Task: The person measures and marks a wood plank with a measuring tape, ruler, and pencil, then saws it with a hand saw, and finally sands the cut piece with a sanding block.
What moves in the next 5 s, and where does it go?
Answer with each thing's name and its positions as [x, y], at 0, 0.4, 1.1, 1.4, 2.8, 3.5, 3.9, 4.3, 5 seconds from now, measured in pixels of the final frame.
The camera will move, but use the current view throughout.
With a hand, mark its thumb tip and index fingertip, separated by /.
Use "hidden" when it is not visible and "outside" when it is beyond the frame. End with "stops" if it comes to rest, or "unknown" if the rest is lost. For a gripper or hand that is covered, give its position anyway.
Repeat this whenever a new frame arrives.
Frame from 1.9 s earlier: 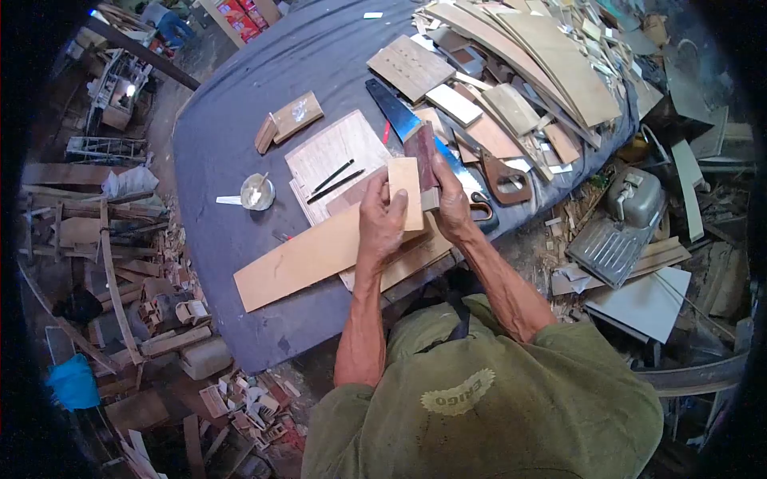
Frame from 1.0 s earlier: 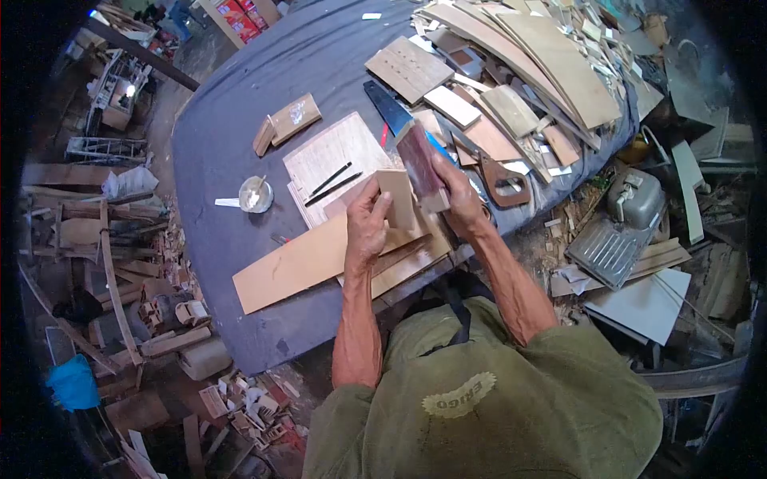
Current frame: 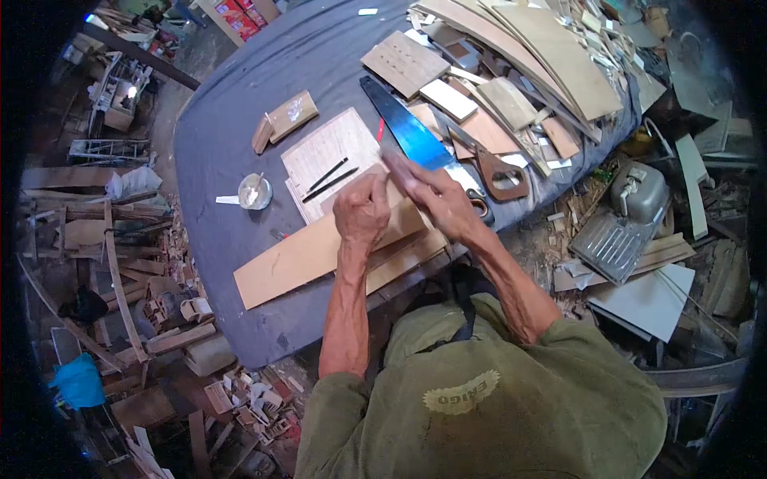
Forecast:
small light wood piece: [393, 194] [395, 194] [373, 185] [376, 213] [374, 181] [366, 180] [380, 190] [372, 193] [379, 208]
reddish sanding block: [405, 182] [414, 188] [413, 188] [414, 198] [406, 163] [388, 200] [404, 170] [408, 186] [384, 171]
left hand: [378, 175]/[377, 188] [380, 175]/[382, 185] [363, 182]/[356, 181] [376, 214]/[375, 211] [367, 186]/[365, 173] [364, 167]/[355, 154] [384, 206]/[364, 170] [358, 187]/[356, 181] [363, 181]/[370, 187]
right hand: [412, 185]/[407, 163] [422, 180]/[415, 162] [426, 180]/[409, 171] [419, 187]/[406, 174] [410, 148]/[403, 132] [390, 187]/[393, 162] [408, 161]/[402, 144] [411, 186]/[407, 162] [383, 187]/[391, 156]

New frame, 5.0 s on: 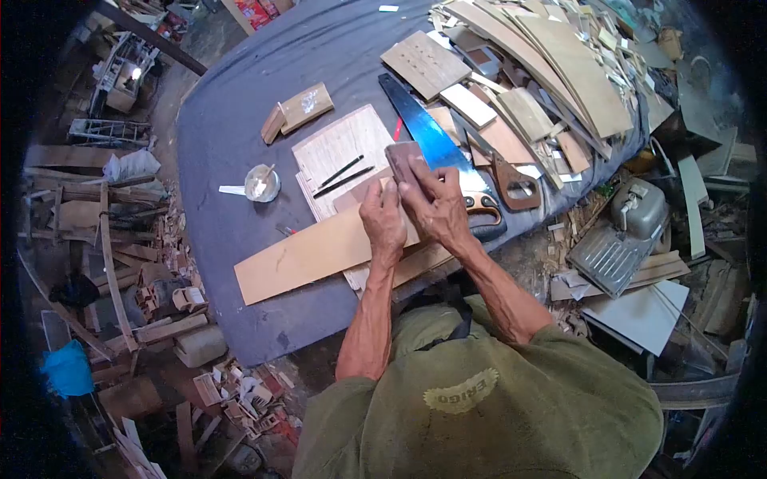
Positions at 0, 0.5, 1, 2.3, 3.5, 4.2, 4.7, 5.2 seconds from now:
small light wood piece: [400, 211] [391, 197] [386, 187] [407, 202] [349, 187] [344, 193] stops
reddish sanding block: [409, 174] [417, 210] [432, 224] [430, 183] [423, 205] [432, 222] [450, 219] [447, 226]
long light wood plank: [330, 247] [330, 247] [330, 247] [330, 247] [330, 247] [330, 247] [330, 247] [341, 258]
left hand: [386, 182]/[391, 188] [378, 173]/[370, 160] [363, 170]/[357, 172] [406, 209]/[401, 188] [381, 210]/[375, 196] [378, 207]/[372, 194] [351, 229]/[311, 204] [315, 251]/[312, 239]
right hand: [407, 190]/[417, 159] [421, 199]/[411, 179] [437, 215]/[435, 195] [423, 198]/[432, 169] [420, 222]/[424, 193] [426, 243]/[433, 216] [446, 229]/[458, 203] [450, 225]/[453, 209]

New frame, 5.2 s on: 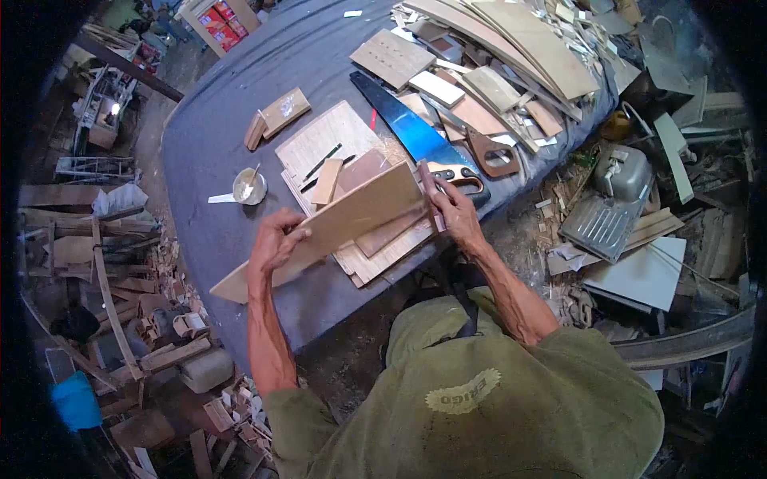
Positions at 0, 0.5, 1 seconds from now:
reddish sanding block: [430, 195] [454, 183] [446, 175]
long light wood plank: [330, 228] [343, 228] [357, 224]
left hand: [305, 235]/[302, 224] [341, 255]/[339, 240] [345, 262]/[340, 231]
right hand: [432, 191]/[434, 180] [456, 181]/[453, 169] [445, 189]/[450, 165]

